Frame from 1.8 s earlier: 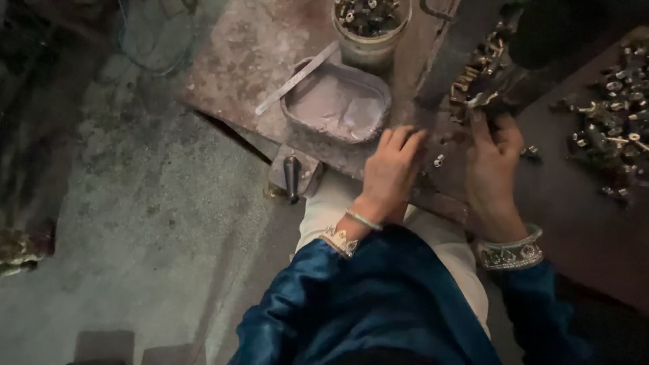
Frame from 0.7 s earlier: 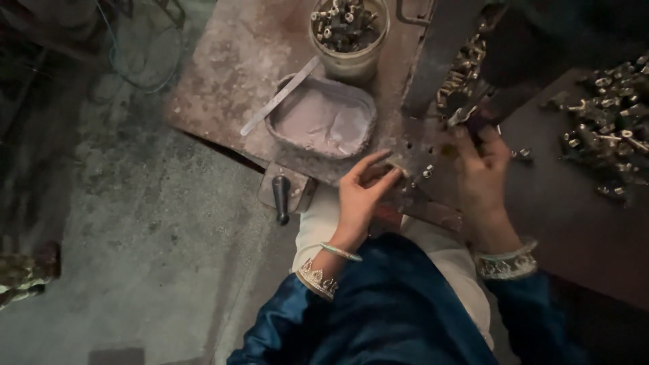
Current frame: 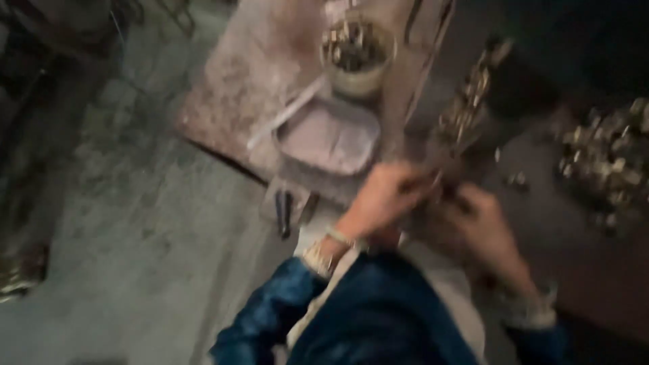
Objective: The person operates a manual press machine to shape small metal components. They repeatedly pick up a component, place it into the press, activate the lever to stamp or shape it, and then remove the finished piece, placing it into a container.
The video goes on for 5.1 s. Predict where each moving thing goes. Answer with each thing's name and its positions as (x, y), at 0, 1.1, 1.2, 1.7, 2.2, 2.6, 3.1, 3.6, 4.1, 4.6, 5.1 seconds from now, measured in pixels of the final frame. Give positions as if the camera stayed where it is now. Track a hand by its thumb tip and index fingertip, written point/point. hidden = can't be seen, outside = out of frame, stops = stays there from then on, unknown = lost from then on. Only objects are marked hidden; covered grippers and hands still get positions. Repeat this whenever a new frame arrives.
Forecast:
black holder tool: (453, 198) (475, 150) (463, 151) (470, 135) (473, 136) (471, 138) (478, 164) (482, 168) (479, 156) (479, 153) (481, 148)
brass valve body: hidden (461, 135) (446, 137) (452, 131) (454, 133) (454, 132) (468, 150) (469, 153) (465, 143) (467, 139) (470, 135)
brass valve body: hidden hidden hidden (439, 236) (435, 199) (421, 192) stops
small metal pin: hidden hidden hidden hidden (452, 203) (411, 187) (361, 168) (358, 174) (397, 199) hidden hidden
left hand: (426, 171)/(427, 152) (429, 190)/(439, 173) (450, 214)/(461, 207) (441, 248)/(450, 236) (416, 217)/(443, 202) (452, 218)/(458, 205) (358, 174)/(361, 167) (345, 172)/(350, 171) (391, 209)/(391, 201) (418, 184)/(404, 176) (402, 177)/(396, 158)
right hand: (443, 208)/(442, 200) (457, 153)/(454, 146) (447, 152)/(443, 150) (458, 149)/(448, 139) (459, 154)/(449, 136) (459, 153)/(451, 137) (467, 168)/(472, 158) (470, 172)/(488, 164) (470, 158)/(481, 153) (463, 152)/(462, 148) (465, 147)/(462, 142)

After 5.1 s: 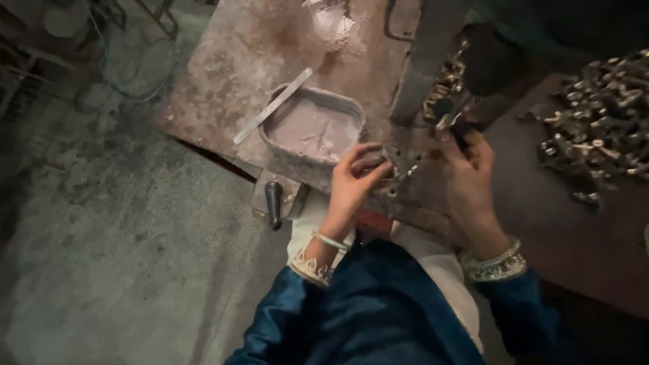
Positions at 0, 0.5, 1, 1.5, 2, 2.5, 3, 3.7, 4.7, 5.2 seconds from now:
black holder tool: (461, 132) (461, 150) (441, 182) (447, 167) (454, 134) (441, 128) (426, 123) (439, 124) (454, 137) (449, 135)
brass valve body: (449, 120) (444, 139) (422, 165) hidden hidden hidden hidden hidden hidden hidden
brass valve body: (410, 172) (416, 165) (423, 159) (428, 153) (437, 126) (423, 122) (409, 122) (423, 120) (443, 123) (434, 126)
brass valve body: hidden hidden hidden hidden hidden hidden (428, 214) hidden (394, 171) (394, 171)
small metal pin: hidden hidden hidden hidden hidden hidden hidden (446, 184) (336, 153) (356, 185)
left hand: (386, 167)/(379, 148) (412, 152)/(397, 110) (406, 171)/(406, 157) (422, 168)/(414, 155) (406, 170)/(411, 154) (519, 124)/(525, 114) (418, 219)/(424, 209) (387, 192)/(390, 170) (331, 156)/(335, 152) (347, 190)/(349, 180)
right hand: (446, 132)/(442, 127) (446, 151)/(441, 139) (431, 193)/(430, 186) (439, 169)/(449, 163) (441, 141)/(439, 138) (424, 140)/(418, 129) (416, 137)/(404, 125) (424, 136)/(416, 127) (435, 139)/(429, 131) (436, 140)/(432, 136)

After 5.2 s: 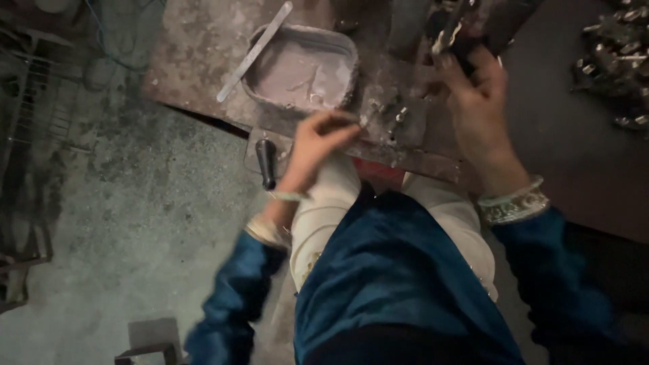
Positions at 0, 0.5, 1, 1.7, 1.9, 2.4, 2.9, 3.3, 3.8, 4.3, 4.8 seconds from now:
black holder tool: (461, 51) (470, 55) (467, 55) (462, 57) (467, 50) (465, 89) (465, 132) (455, 123) (428, 108) (463, 119) (424, 94)
brass valve body: (442, 41) (453, 45) (450, 45) (446, 45) (451, 39) (447, 84) (449, 123) (438, 114) outside hidden hidden
brass valve body: (399, 120) (399, 120) (399, 120) (399, 120) (399, 120) (399, 120) (399, 120) (399, 120) (399, 120) (399, 120) (385, 129)
brass valve body: (347, 26) hidden hidden hidden hidden hidden hidden (367, 32) hidden hidden hidden
small metal pin: (362, 126) (399, 129) (402, 127) hidden hidden hidden hidden hidden hidden hidden hidden
left hand: (353, 133)/(355, 121) (393, 144)/(389, 132) (402, 106)/(394, 96) (377, 110)/(376, 94) (381, 115)/(373, 92) (393, 90)/(406, 51) (340, 14)/(342, 10) (359, 46)/(356, 29) outside (374, 119)/(370, 106) (386, 140)/(371, 135)
right hand: (447, 59)/(442, 56) (459, 64)/(468, 51) (451, 62)/(446, 59) (449, 60)/(451, 63) (455, 59)/(452, 59) (457, 98)/(460, 84) (455, 140)/(451, 138) (440, 129)/(439, 122) (417, 133)/(420, 122) (453, 135)/(459, 131) (422, 109)/(422, 90)

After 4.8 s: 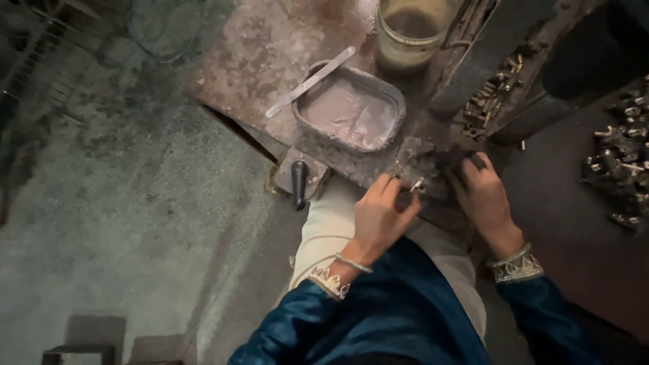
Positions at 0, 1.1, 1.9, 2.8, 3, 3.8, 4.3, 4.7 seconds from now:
black holder tool: (456, 162) (480, 166) (485, 138) (522, 128) (513, 134) (529, 133) (530, 157) (523, 155)
brass valve body: (417, 187) (475, 153) (458, 124) (486, 120) (482, 123) (496, 120) (512, 135) (512, 137)
brass valve body: hidden hidden hidden (512, 224) (457, 189) (449, 185) (444, 182) (444, 182)
small metal pin: hidden hidden hidden hidden hidden (497, 197) (424, 161) (371, 136)
left hand: (417, 197)/(404, 189) (481, 162)/(477, 139) (564, 178)/(610, 155) (483, 231)/(501, 214) (439, 210)/(470, 188) (427, 183)/(438, 170) (457, 228)/(462, 219) (365, 152)/(368, 151)
right hand: (451, 175)/(456, 158) (471, 173)/(469, 169) (469, 137)/(465, 127) (506, 138)/(494, 126) (503, 141)/(498, 128) (511, 140)/(502, 127) (506, 160)/(520, 153) (509, 161)/(522, 153)

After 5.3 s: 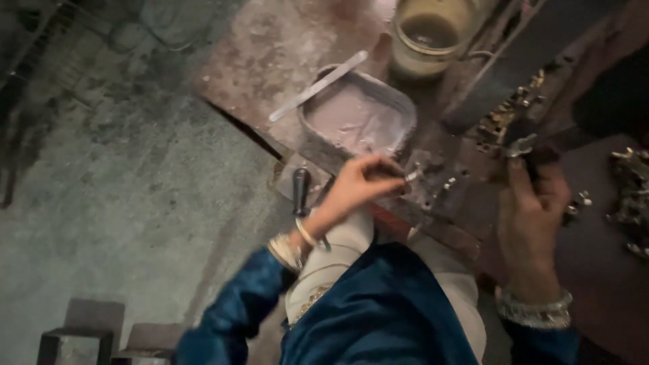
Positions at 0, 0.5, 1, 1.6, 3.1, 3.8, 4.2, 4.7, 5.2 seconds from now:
black holder tool: (532, 160) (540, 149) (540, 146) (539, 137) (515, 156) (523, 141) (519, 143) (525, 122) (529, 138)
brass valve body: (521, 146) (529, 133) (526, 131) (526, 123) hidden hidden hidden hidden hidden
brass valve body: (446, 186) (446, 186) (446, 186) (446, 186) (508, 143) (516, 124) (510, 126) (507, 116) (520, 121)
brass valve body: hidden hidden hidden hidden hidden hidden hidden (518, 204) (484, 203)
small metal pin: (411, 177) (448, 193) hidden hidden hidden hidden hidden hidden hidden
left hand: (397, 184)/(400, 175) (438, 206)/(437, 193) (442, 181)/(452, 169) (439, 173)/(436, 151) (498, 165)/(503, 140) (471, 209)/(478, 199) (524, 197)/(535, 187) (462, 217)/(485, 191) (437, 184)/(447, 166)
right hand: (517, 162)/(518, 163) (532, 157)/(545, 154) (523, 143)/(517, 144) (526, 145)/(525, 141) (497, 165)/(496, 148) (516, 137)/(514, 129) (501, 144)/(493, 131) (507, 134)/(495, 122) (511, 140)/(510, 126)

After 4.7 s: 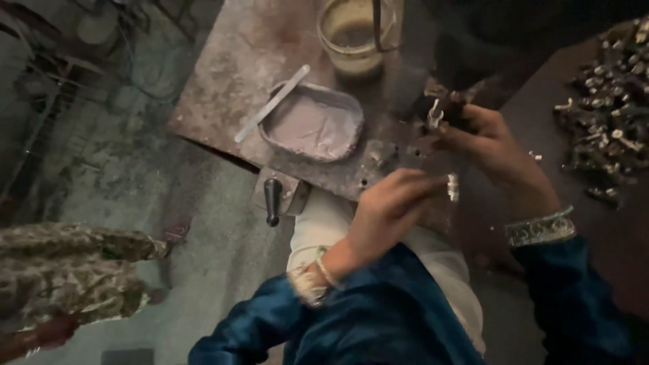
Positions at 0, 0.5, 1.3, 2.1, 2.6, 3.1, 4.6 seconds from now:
black holder tool: (455, 117) (464, 129) (468, 147) (471, 151) (475, 148) (480, 140) (470, 146)
brass valve body: (435, 115) (446, 117) (454, 133) (458, 138) (463, 132) (467, 126) (455, 134)
brass valve body: (451, 187) (429, 189) (396, 193) stops
small metal pin: hidden hidden hidden (349, 164) (389, 205) hidden hidden
left hand: (422, 209)/(435, 182) (408, 187)/(413, 168) (366, 193)/(374, 182) (339, 162)/(342, 156) (384, 218)/(382, 207) (401, 195)/(395, 180) (382, 197)/(385, 184)
right hand: (443, 130)/(433, 122) (449, 135)/(446, 123) (451, 147)/(450, 149) (461, 154)/(472, 143) (461, 150)/(475, 143) (468, 143)/(483, 135) (454, 150)/(460, 160)

